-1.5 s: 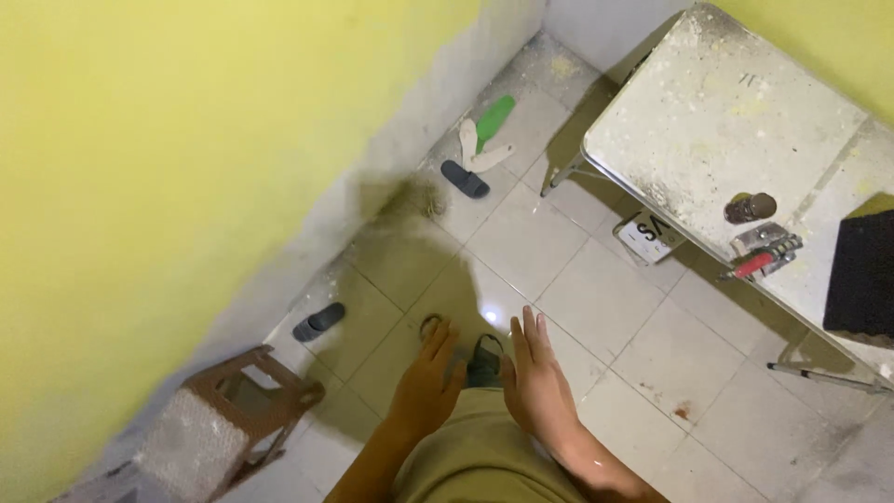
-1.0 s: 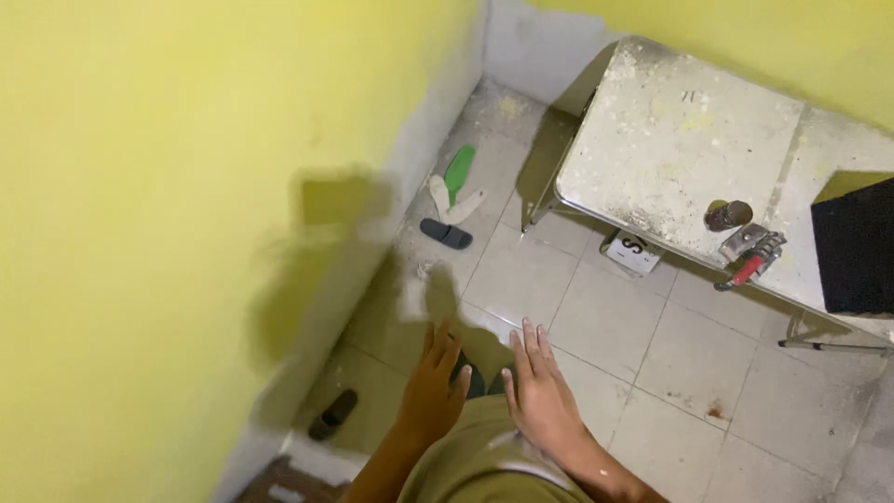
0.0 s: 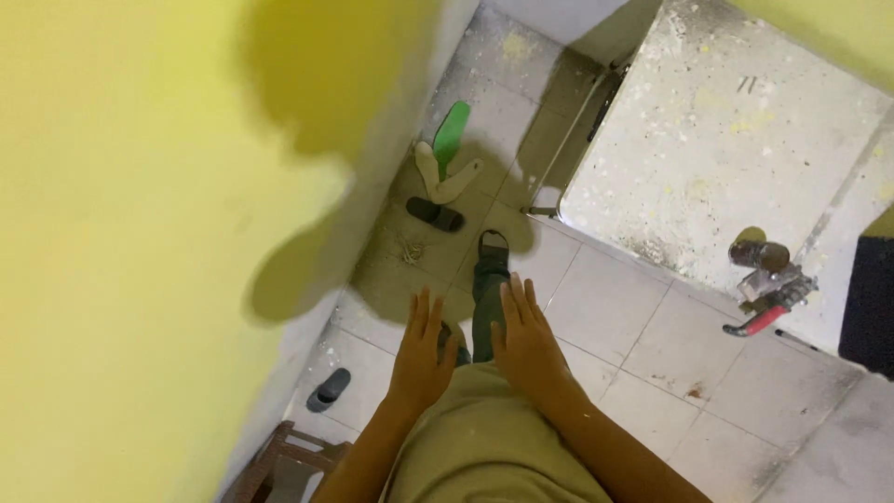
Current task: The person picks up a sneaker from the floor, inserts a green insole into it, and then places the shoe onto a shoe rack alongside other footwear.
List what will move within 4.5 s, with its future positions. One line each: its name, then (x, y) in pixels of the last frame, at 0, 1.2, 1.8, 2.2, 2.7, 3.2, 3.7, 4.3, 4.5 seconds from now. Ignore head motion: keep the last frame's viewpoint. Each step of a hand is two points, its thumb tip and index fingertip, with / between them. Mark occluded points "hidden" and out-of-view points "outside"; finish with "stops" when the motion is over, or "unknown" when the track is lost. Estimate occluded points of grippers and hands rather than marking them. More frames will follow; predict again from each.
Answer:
left hand: (453, 340)/(437, 297) (441, 219)/(440, 199) (443, 203)/(434, 193) (439, 193)/(428, 187) (437, 190)/(430, 186) (432, 182)/(423, 176) (439, 176)/(436, 172) (445, 180)/(438, 180) (446, 185)/(444, 187)
right hand: (493, 327)/(505, 286) (467, 204)/(465, 187) (463, 194)/(456, 176) (463, 188)/(458, 175) (472, 196)/(470, 188) (461, 178)/(463, 175) (447, 177)/(453, 168) (453, 192)/(455, 188) (459, 189)/(460, 188)

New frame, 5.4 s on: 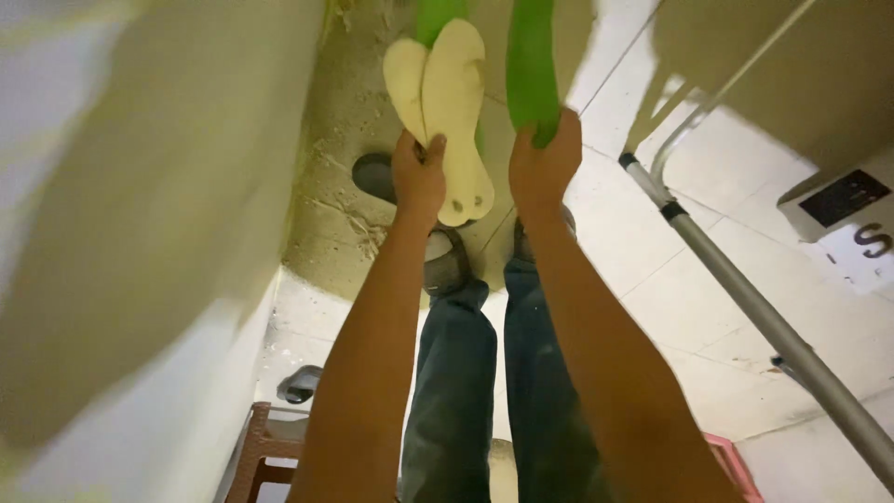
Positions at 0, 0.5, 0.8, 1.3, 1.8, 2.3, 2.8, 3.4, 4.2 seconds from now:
bunch of green and white insoles: (453, 112) (477, 207) (559, 362) outside outside hidden hidden hidden hidden
left hand: (442, 136)/(435, 127) (453, 220)/(442, 209) (475, 312)/(470, 290) outside/(525, 442) outside outside outside outside unknown
right hand: (534, 118)/(548, 104) (606, 278)/(625, 253) (654, 347)/(693, 294) outside/(767, 468) outside unknown

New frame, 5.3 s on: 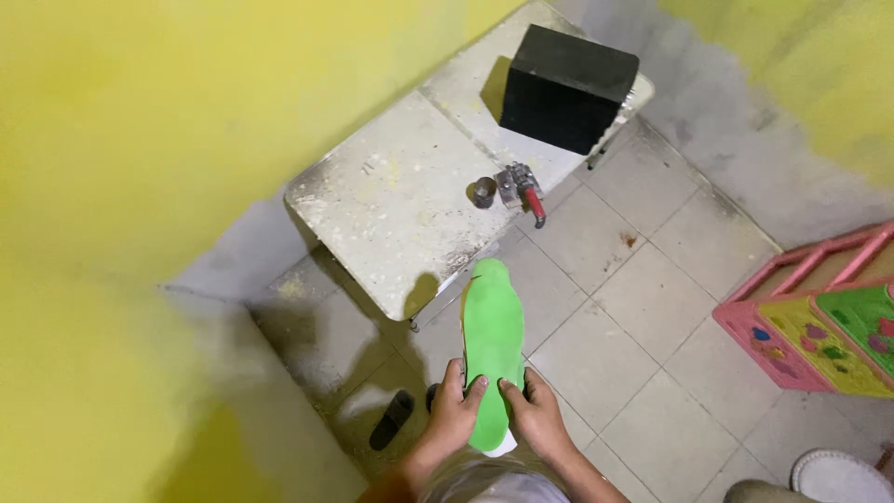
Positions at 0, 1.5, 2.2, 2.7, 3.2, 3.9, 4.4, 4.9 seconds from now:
bunch of green and white insoles: (492, 356) (665, 262) (758, 343) (862, 422) outside outside outside outside
left hand: (486, 378)/(478, 367) (635, 271)/(635, 265) (726, 331)/(735, 328) (824, 405)/(833, 405) outside outside outside outside
right hand: (505, 382)/(499, 379) (660, 282)/(662, 279) (735, 356)/(745, 363) (829, 425)/(839, 436) outside outside outside outside

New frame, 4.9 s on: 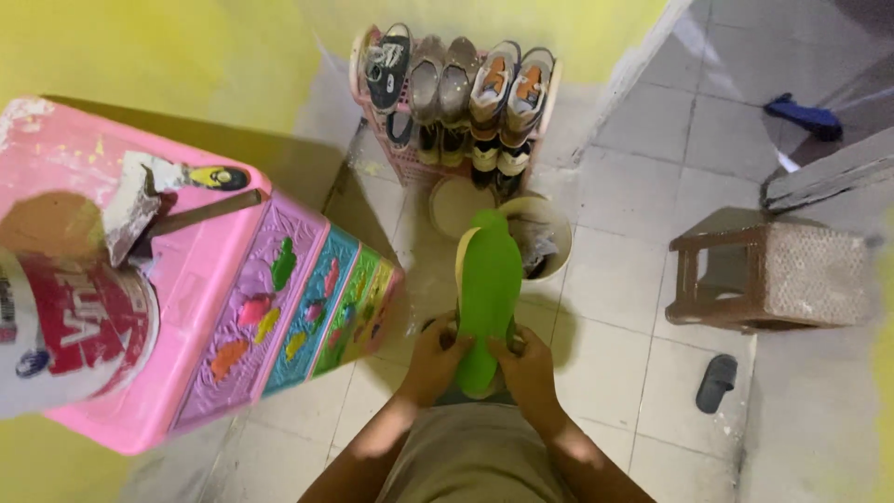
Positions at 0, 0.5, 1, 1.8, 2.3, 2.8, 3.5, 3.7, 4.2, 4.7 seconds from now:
bunch of green and white insoles: (486, 305) (453, 263) (457, 204) (453, 123) (450, 110) (453, 101) stops
left hand: (471, 342)/(468, 321) (438, 297)/(435, 274) (442, 231)/(443, 225) (439, 152)/(435, 157) (435, 125)/(435, 119) (438, 119)/(437, 112) (442, 122)/(438, 104) (442, 122)/(441, 110) (445, 108)/(442, 89) (444, 105)/(446, 90)
right hand: (494, 342)/(498, 331) (457, 295)/(459, 284) (464, 226)/(465, 219) (457, 133)/(463, 130) (451, 116)/(458, 118) (456, 103)/(461, 108) (457, 95)/(469, 94) (457, 92)/(467, 92) (458, 89)/(471, 86) (460, 87)/(475, 88)

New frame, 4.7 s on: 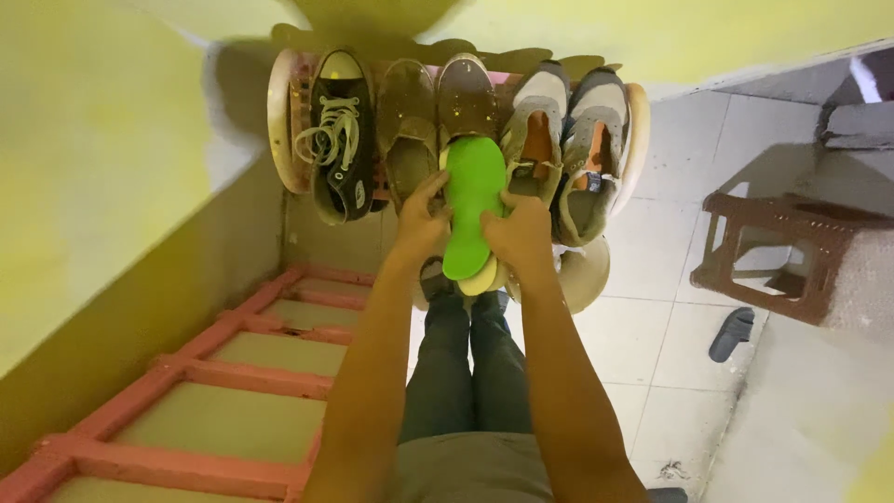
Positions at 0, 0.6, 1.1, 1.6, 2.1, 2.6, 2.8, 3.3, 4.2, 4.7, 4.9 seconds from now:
bunch of green and white insoles: (474, 211) (470, 209) (470, 213) (467, 210) (470, 204) (471, 195) (469, 192) (468, 184) (473, 203) (464, 236) (449, 235)
left hand: (452, 209)/(449, 173) (451, 202)/(441, 170) (450, 216)/(445, 198) (453, 222)/(443, 202) (453, 213)/(452, 195) (454, 200)/(450, 178) (450, 200)/(447, 180) (451, 206)/(450, 192) (445, 229)/(458, 224) (422, 234)/(432, 223) (405, 233)/(422, 221)
right hand: (486, 214)/(506, 191) (490, 208)/(505, 184) (486, 219)/(504, 196) (484, 213)/(501, 184) (489, 203)/(503, 180) (486, 202)/(504, 171) (485, 198)/(502, 168) (491, 182)/(504, 169) (493, 228)/(516, 212) (494, 266)/(503, 239) (473, 254)/(483, 229)

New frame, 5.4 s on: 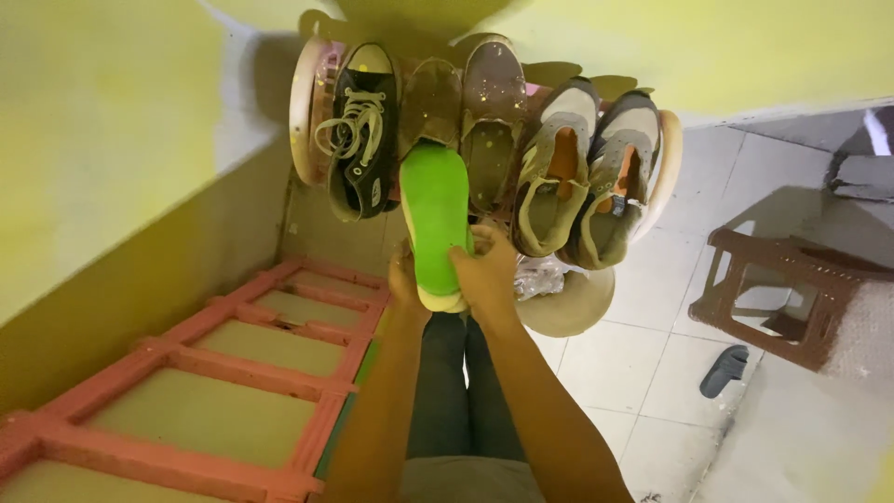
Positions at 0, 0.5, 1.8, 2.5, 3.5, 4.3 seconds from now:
bunch of green and white insoles: (436, 224) (436, 223) (429, 187) (428, 165) (430, 166) (435, 189)
left hand: (409, 241)/(429, 228) (414, 231)/(410, 212) (407, 221)/(407, 203) (416, 210)/(412, 191) (421, 205)/(411, 191) (462, 298)/(445, 269)
right hand: (455, 248)/(468, 229) (455, 236)/(478, 193) (448, 185)/(462, 176) (447, 178)/(452, 177) (447, 190)/(456, 192) (497, 283)/(508, 250)

